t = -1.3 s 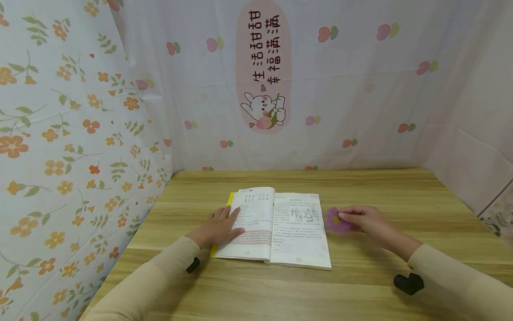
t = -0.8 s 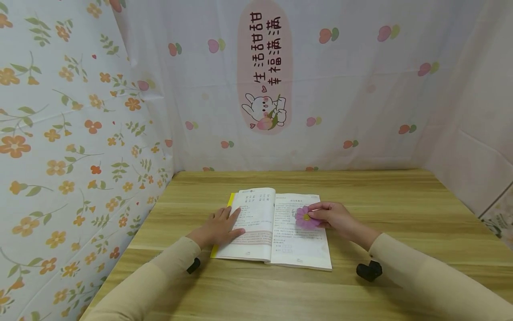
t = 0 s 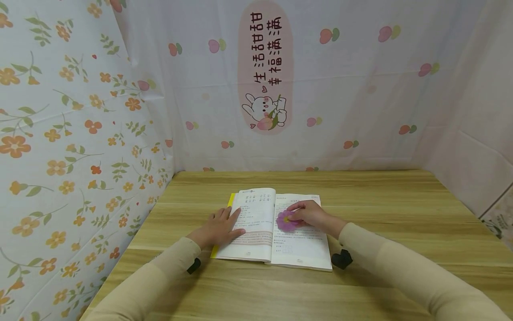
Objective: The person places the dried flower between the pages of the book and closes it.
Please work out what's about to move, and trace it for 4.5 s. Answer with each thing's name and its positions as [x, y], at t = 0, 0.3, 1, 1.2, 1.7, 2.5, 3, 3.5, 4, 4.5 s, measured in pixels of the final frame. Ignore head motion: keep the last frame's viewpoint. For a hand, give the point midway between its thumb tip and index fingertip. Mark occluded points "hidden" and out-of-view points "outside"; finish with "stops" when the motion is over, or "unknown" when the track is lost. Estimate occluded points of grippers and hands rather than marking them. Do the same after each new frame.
right hand: [290, 215] [288, 217] [290, 214] [293, 211] [309, 212] [321, 231] stops

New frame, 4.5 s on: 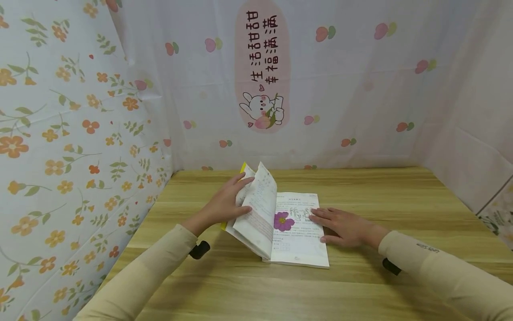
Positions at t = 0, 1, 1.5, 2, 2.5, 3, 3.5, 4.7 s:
book with yellow cover: [273, 220] [294, 225] [296, 223] [296, 221] [295, 222] stops
left hand: [255, 194] [309, 204] [307, 224] [294, 235] [291, 239] stops
right hand: [318, 230] [319, 229] [320, 229] [321, 229] [328, 218] [317, 219] [308, 236] [308, 235]

